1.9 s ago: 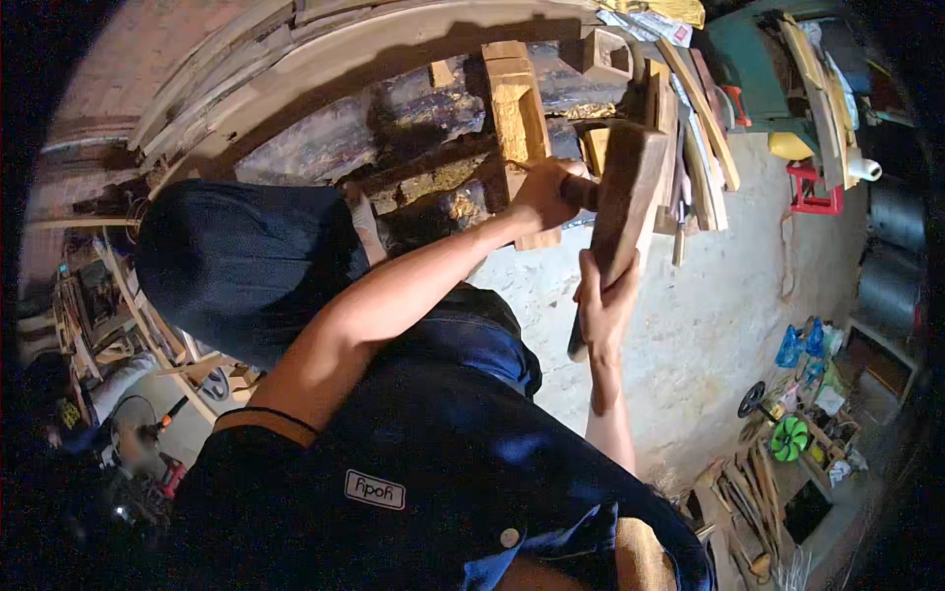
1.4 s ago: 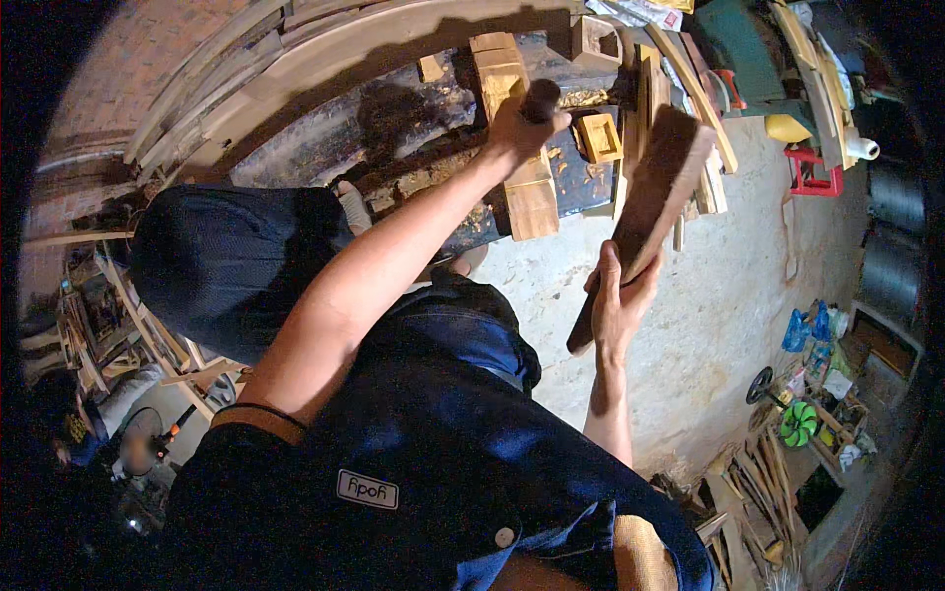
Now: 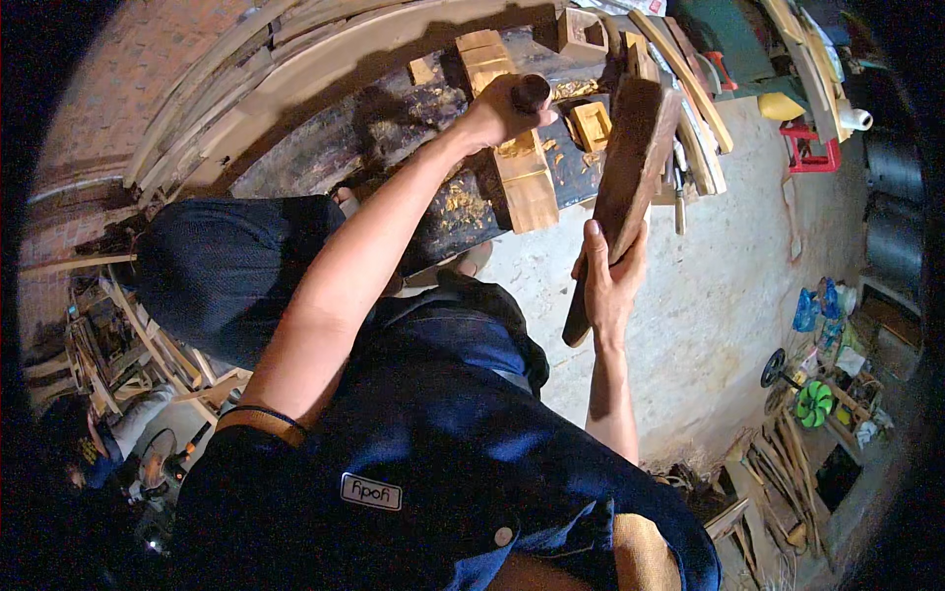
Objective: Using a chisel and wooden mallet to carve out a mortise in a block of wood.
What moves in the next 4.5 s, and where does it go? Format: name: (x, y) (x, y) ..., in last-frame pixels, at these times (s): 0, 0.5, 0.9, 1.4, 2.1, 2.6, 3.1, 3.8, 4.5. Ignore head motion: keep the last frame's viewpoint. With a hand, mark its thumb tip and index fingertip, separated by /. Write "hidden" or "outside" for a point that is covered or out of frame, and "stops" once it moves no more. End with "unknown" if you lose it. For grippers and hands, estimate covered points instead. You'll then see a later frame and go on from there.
chisel with round wooden handle: (527, 98) (548, 145) (510, 87) (552, 138) (511, 68) (533, 97) (516, 85) (525, 95) (396, 105)
dark wooden club mallet: (628, 192) (632, 158) (614, 180) (635, 168) (602, 178) (639, 128) (597, 144) (649, 134) (557, 181)
left hand: (551, 118)/(536, 110) (567, 162)/(570, 149) (547, 105)/(540, 94) (566, 149)/(564, 141) (543, 90)/(537, 77) (558, 111)/(552, 108) (539, 95)/(535, 84) (547, 105)/(545, 102) (450, 66)/(442, 67)
right hand: (587, 225)/(608, 218) (577, 206)/(612, 190) (583, 210)/(607, 206) (577, 209)/(613, 190) (575, 209)/(609, 199) (577, 180)/(612, 166) (577, 175)/(607, 167) (584, 185)/(618, 169) (558, 203)/(575, 204)

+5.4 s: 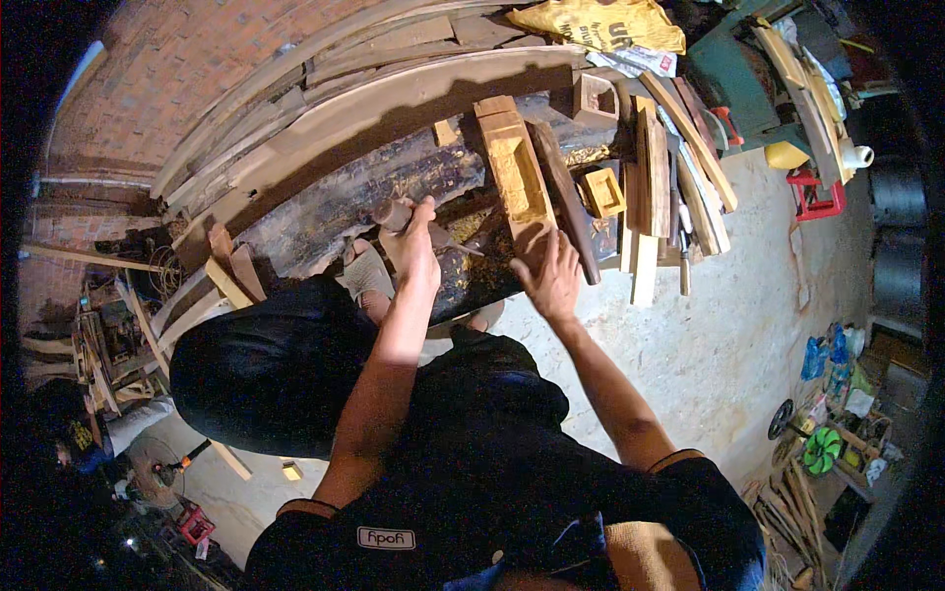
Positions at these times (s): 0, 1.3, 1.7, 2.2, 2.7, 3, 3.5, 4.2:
chisel with round wooden handle: (405, 222) (418, 201) (462, 206) (484, 181) (544, 245) (551, 264) (578, 282) (576, 245)
dark wooden club mallet: (565, 197) (565, 197) (565, 197) (565, 197) (564, 180) (569, 184) (592, 248) (674, 270)
left hand: (432, 199)/(415, 201) (414, 166)/(392, 169) (474, 176)/(449, 175) (515, 162)/(499, 161) (572, 254)/(570, 232) (574, 276)/(582, 255) (592, 281)/(595, 265) (588, 252)/(597, 237)
right hand: (520, 261)/(562, 223) (508, 279)/(561, 243) (506, 283)/(560, 247) (508, 283)/(551, 242) (570, 223)/(585, 191) (566, 219)/(583, 186) (594, 269)/(585, 265) (617, 312)/(654, 293)

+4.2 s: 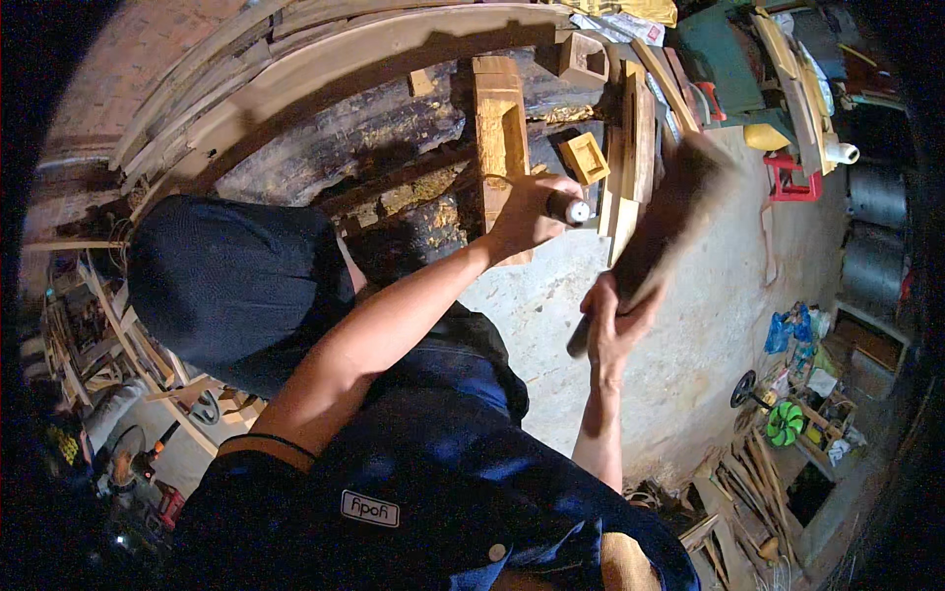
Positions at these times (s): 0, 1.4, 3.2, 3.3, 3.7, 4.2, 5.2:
chisel with round wooden handle: (557, 204) (550, 192) (564, 187) (523, 124) (516, 120) (576, 220) (567, 198)
dark wooden club mallet: (661, 236) (677, 239) (616, 223) (626, 226) (625, 234) (651, 250) (634, 230)
left hand: (569, 211)/(580, 197) (568, 202)/(569, 196) (574, 184)/(576, 177) (546, 132)/(551, 130) (551, 126)/(549, 119) (580, 234)/(600, 203) (594, 208)/(594, 191)
right hand: (602, 277)/(640, 259) (601, 279)/(640, 263) (585, 261)/(616, 247) (591, 262)/(621, 249) (593, 261)/(613, 257) (606, 288)/(625, 282) (597, 265)/(620, 255)

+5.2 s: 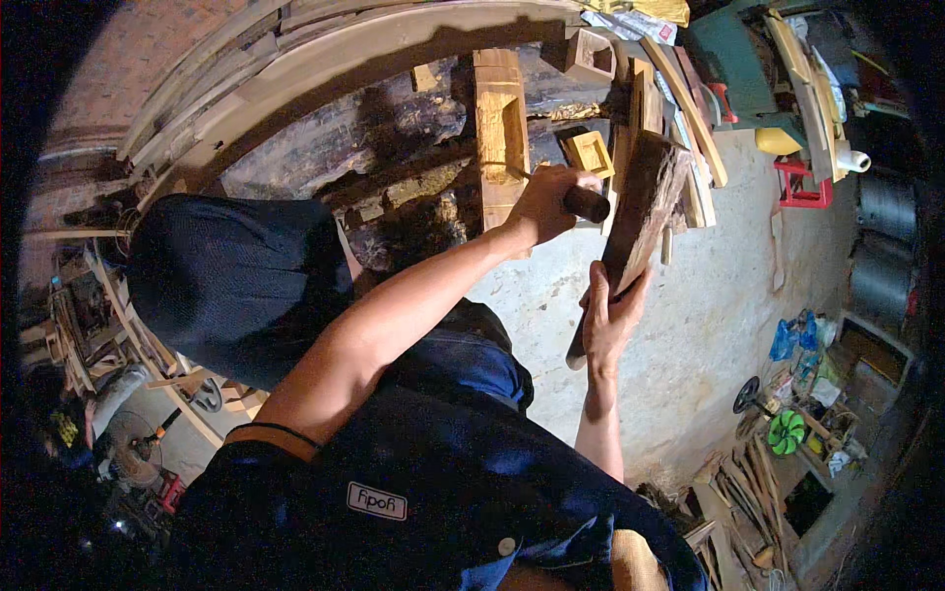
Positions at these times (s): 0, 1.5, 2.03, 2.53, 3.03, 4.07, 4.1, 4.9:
dark wooden club mallet: (635, 233) (628, 249) (630, 235) (677, 232) (623, 213) (663, 243) (629, 231) (668, 250)
left hand: (597, 209)/(597, 192) (586, 194)/(586, 189) (582, 211)/(590, 196) (591, 210)/(595, 193) (581, 189)/(590, 182) (587, 216)/(592, 202) (587, 219)/(593, 201) (582, 209)/(588, 191)
right hand: (596, 268)/(621, 258) (592, 269)/(609, 269) (590, 262)/(613, 261) (613, 266)/(644, 258) (591, 247)/(618, 242) (594, 265)/(625, 252) (587, 261)/(620, 246) (607, 281)/(642, 272)

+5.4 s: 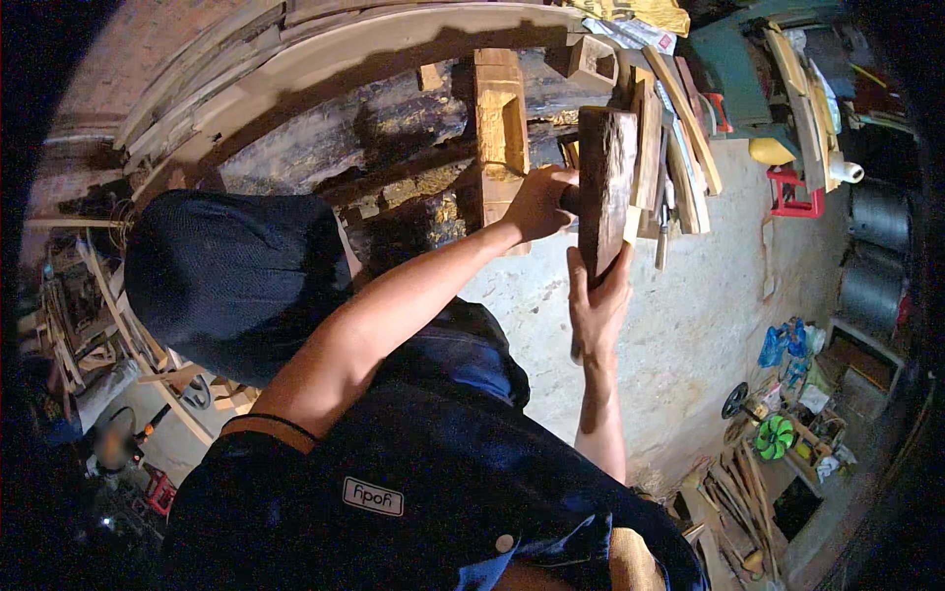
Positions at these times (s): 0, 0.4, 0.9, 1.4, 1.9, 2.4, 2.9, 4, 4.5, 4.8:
chisel with round wooden handle: (567, 198) (529, 106) (571, 205) (547, 118) (580, 184) (569, 162) (539, 119) (567, 214) (564, 211) (560, 202)
dark wooden club mallet: (601, 214) (626, 243) (613, 231) (627, 225) (682, 258) (616, 209) (625, 234) (630, 237) (628, 227) (608, 218)
left hand: (581, 205)/(591, 192) (561, 109)/(556, 105) (590, 215)/(589, 198) (577, 136)/(573, 123) (600, 194)/(602, 183) (585, 169)/(588, 162) (564, 133)/(561, 116) (581, 219)/(577, 211) (575, 212)/(571, 204) (572, 217)/(573, 205)
right hand: (578, 257)/(609, 243) (585, 271)/(608, 268) (587, 272)/(620, 259) (585, 254)/(609, 251) (617, 281)/(641, 272) (585, 242)/(616, 233) (591, 259)/(605, 259) (597, 259)/(619, 256) stops

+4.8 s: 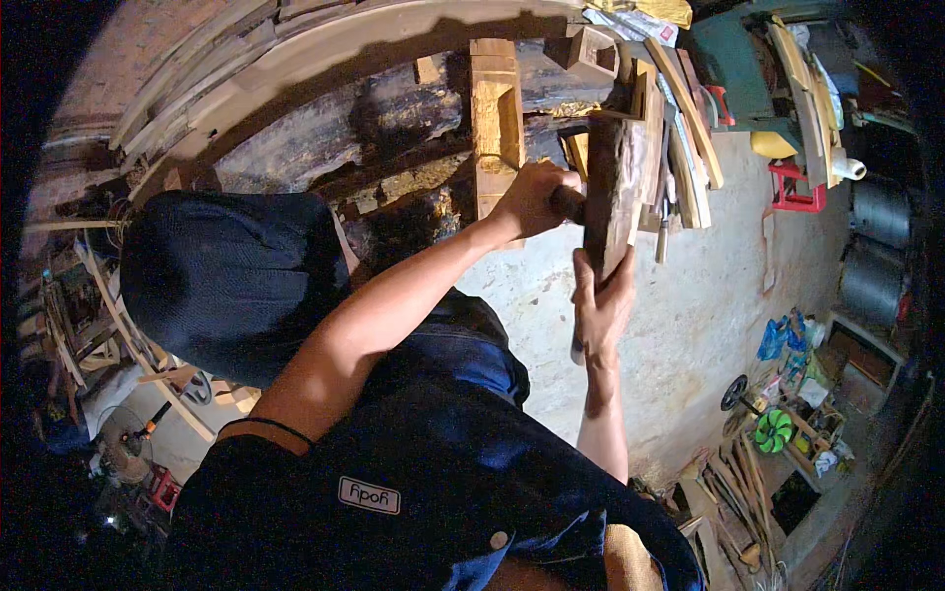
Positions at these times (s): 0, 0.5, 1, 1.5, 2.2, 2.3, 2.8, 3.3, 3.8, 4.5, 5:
chisel with round wooden handle: (561, 199) (551, 161) (558, 160) (563, 181) (386, 128) (374, 130) (325, 131) (307, 152) (330, 131) (415, 120) (504, 120)
dark wooden club mallet: (608, 219) (619, 228) (659, 239) (607, 215) (568, 168) stops
wood block with mortise: (498, 137) (498, 137) (498, 137) (498, 137) (498, 137) (502, 132) (505, 150) (511, 165) (494, 134) stops
left hand: (573, 215)/(573, 202) (577, 164)/(576, 156) (585, 169)/(579, 163) (581, 191)/(576, 182) (408, 92)/(398, 105) (398, 95)/(391, 109) (346, 92)/(352, 106) (323, 116)/(325, 128) (349, 99)/(351, 109) (439, 84)/(431, 98) (538, 120)/(526, 126)
right hand: (593, 264)/(621, 255) (586, 254)/(606, 252) (601, 278)/(633, 265) (582, 250)/(609, 242) (528, 191)/(562, 166) (491, 194)/(540, 165) (517, 228)/(559, 180) (542, 138)/(493, 136) (477, 191)/(524, 150) (465, 201)/(524, 170) (547, 217)/(577, 197)

